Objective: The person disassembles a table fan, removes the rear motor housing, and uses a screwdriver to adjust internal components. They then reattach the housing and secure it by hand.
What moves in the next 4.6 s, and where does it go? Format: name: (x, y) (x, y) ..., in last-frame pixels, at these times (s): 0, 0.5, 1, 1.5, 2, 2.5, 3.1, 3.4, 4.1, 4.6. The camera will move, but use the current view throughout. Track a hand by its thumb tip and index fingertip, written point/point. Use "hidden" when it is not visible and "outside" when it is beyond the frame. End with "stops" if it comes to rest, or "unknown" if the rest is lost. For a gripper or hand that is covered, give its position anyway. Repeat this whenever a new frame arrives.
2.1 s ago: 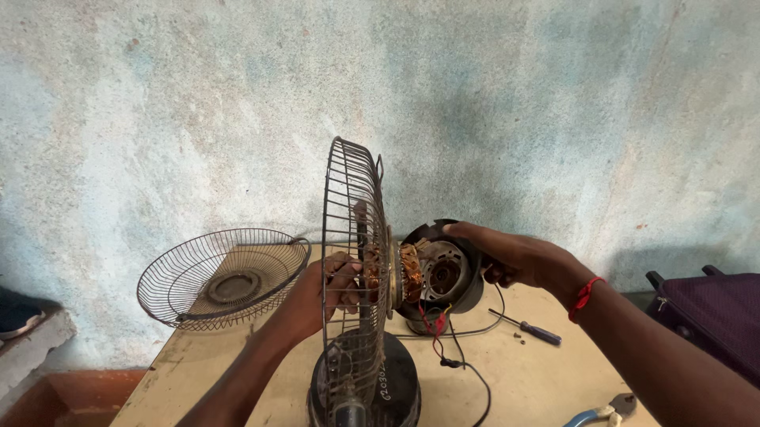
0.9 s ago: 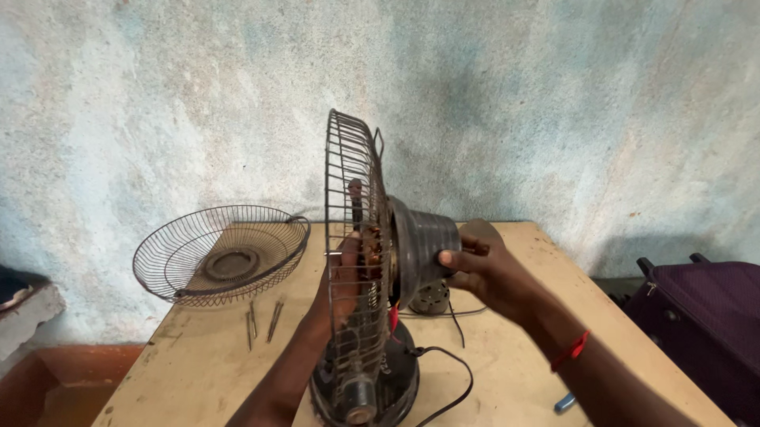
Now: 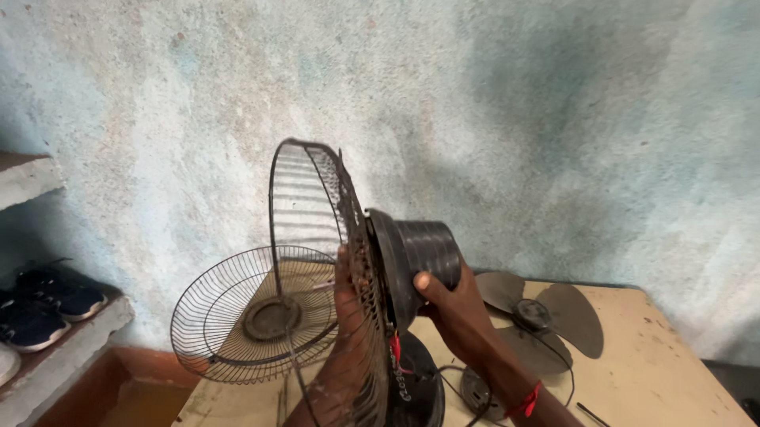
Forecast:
black table fan with wire grille: (360, 302) (323, 322) (193, 349) outside outside outside hidden hidden hidden hidden
black rear motor housing: (414, 261) (381, 275) (252, 282) outside outside outside outside hidden hidden hidden
left hand: (344, 254)/(375, 244) (301, 265)/(343, 254) (181, 266)/(243, 254) outside outside outside unknown
right hand: (422, 274)/(417, 251) (393, 293)/(391, 265) (246, 306)/(290, 263) outside/(29, 280) outside outside unknown

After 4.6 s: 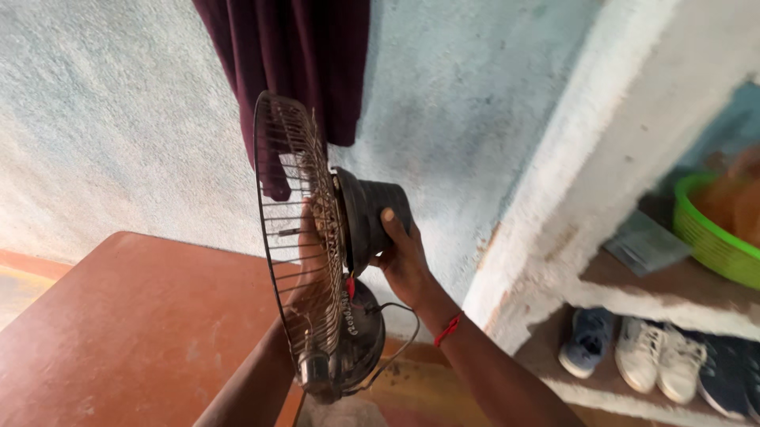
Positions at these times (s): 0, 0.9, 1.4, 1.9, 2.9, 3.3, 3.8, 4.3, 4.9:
black table fan with wire grille: (322, 255) (215, 236) (139, 259) (93, 290) (104, 306) (103, 307) (107, 309) (126, 316) (156, 306)
black rear motor housing: (373, 217) (254, 204) (169, 221) (120, 255) (136, 277) (139, 277) (135, 274) (153, 280) (183, 262)
left hand: (309, 201)/(347, 193) (198, 208)/(232, 202) (123, 224)/(162, 220) (81, 268)/(107, 260) (80, 287)/(117, 288) (89, 299)/(102, 309) (91, 308)/(97, 305) (87, 310)/(105, 321) (87, 323)/(116, 311)
right hand: (390, 214)/(370, 208) (264, 193)/(252, 194) (174, 208)/(181, 210) (124, 241)/(137, 244) (136, 258)/(160, 271) (143, 263)/(161, 277) (206, 316)/(209, 318) (189, 365)/(206, 353) (165, 362)/(189, 347)

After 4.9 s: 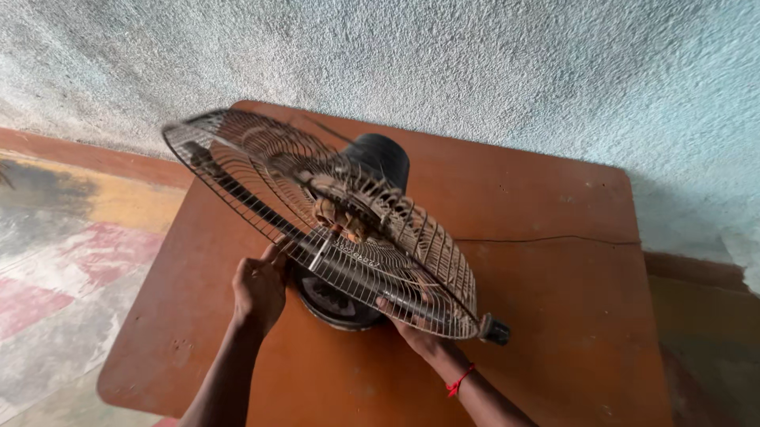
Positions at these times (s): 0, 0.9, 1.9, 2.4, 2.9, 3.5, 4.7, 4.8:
black table fan with wire grille: (342, 231) (428, 188) (433, 205) (431, 193) (436, 205) (450, 206) (432, 264) (424, 242)
left hand: (267, 259)/(287, 238) (371, 288)/(352, 257) (380, 338)/(355, 305) (349, 299)/(345, 286) (368, 280)/(339, 246) (393, 294)/(372, 301) (418, 256)/(421, 246) (410, 257)/(422, 242)
right hand: (380, 312)/(385, 286) (468, 282)/(470, 273) (445, 332)/(478, 289) (476, 316)/(484, 292) (487, 325)/(493, 295) (517, 319)/(515, 290) (528, 295)/(511, 286) (543, 285)/(521, 278)

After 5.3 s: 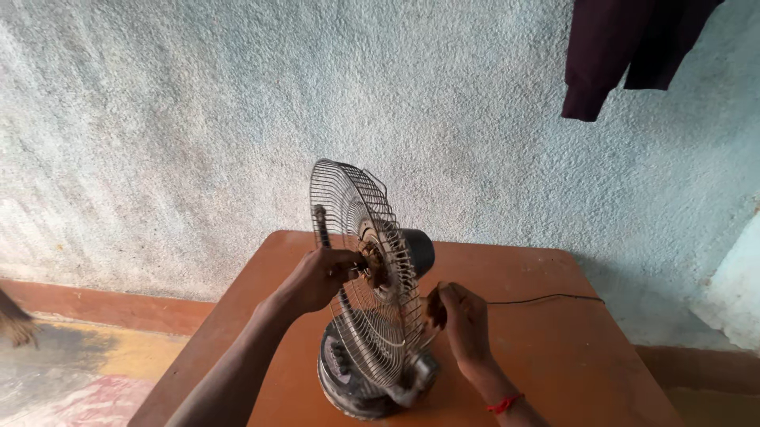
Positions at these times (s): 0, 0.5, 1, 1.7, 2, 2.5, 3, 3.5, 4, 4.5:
black table fan with wire grille: (368, 291) (350, 295) (344, 298) (342, 295) (343, 295) (347, 292) (339, 289) (318, 294) stops
black rear motor housing: (412, 254) (398, 267) (393, 271) (387, 264) (388, 266) (396, 264) (384, 263) (367, 275) (369, 266) (389, 272)
left hand: (347, 273)/(363, 262) (329, 277)/(339, 274) (335, 271)/(348, 266) (342, 274)/(346, 274) (332, 271)/(335, 272) (324, 271)/(334, 275) (337, 277)/(341, 273) (325, 268)/(325, 273) (320, 264)/(325, 267) (310, 282)/(325, 271)
right hand: (445, 288)/(443, 316) (409, 260)/(409, 238) (398, 252)/(392, 246) (388, 229)/(390, 268) (386, 232)/(385, 257) (411, 251)/(393, 238) (399, 248)/(383, 239) (387, 250)/(384, 259) (380, 235)/(367, 264) (405, 246)/(383, 259)

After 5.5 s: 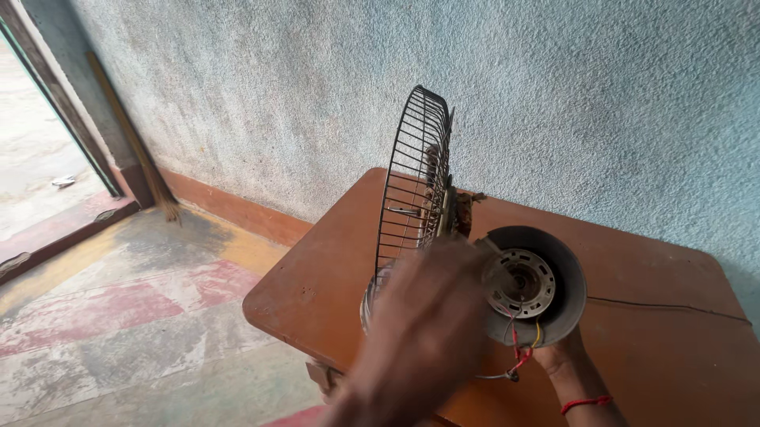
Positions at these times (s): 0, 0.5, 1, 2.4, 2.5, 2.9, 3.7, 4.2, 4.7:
black rear motor housing: (527, 286) (518, 292) (519, 281) (540, 285) (533, 285) (524, 278) (501, 276) (504, 275) (509, 266)
left hand: (474, 298)/(497, 269) (497, 312)/(495, 301) (505, 322)/(495, 310) (497, 284)/(497, 269) (495, 281)/(492, 268) (492, 284)/(483, 257) (500, 288)/(507, 278) (504, 295)/(513, 274) (499, 286)/(512, 265)
right hand: (554, 276)/(524, 260) (559, 281)/(529, 260) (557, 281)/(530, 260) (556, 264)/(535, 244) (553, 268)/(532, 249) (537, 266)/(523, 253) (547, 253)/(520, 266) (552, 255)/(535, 271) (562, 259)/(539, 263)

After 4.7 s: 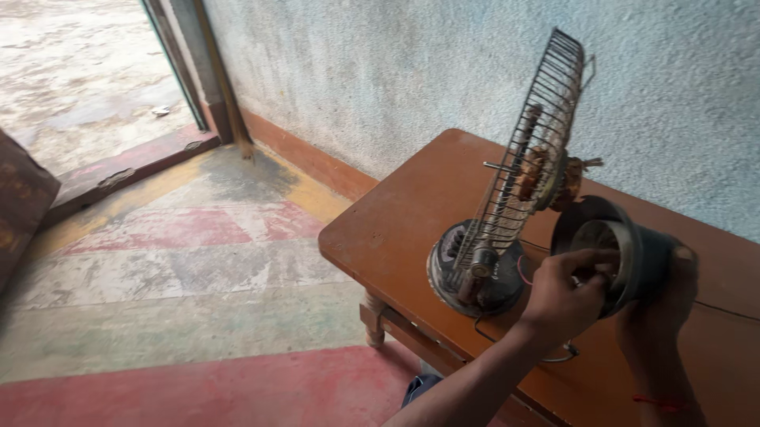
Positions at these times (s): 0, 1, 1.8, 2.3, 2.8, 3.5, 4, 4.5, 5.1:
black rear motor housing: (610, 256) (623, 253) (628, 285) (614, 289) (644, 288) (628, 285) (625, 286) (642, 282) (643, 292)
left hand: (601, 274)/(620, 255) (604, 277)/(624, 256) (577, 294)/(580, 276) (581, 306)/(578, 282) (564, 321)/(576, 299) (587, 287)/(586, 269) (587, 285)/(584, 280) (590, 282)/(554, 221) (593, 284)/(573, 264)
right hand: (684, 259)/(648, 259) (699, 264)/(677, 250) (703, 260)/(662, 256) (691, 261)/(653, 255) (693, 254)/(655, 247) (688, 266)/(652, 257) (680, 272)/(645, 261) (677, 260)/(642, 249) (677, 259)/(644, 248)

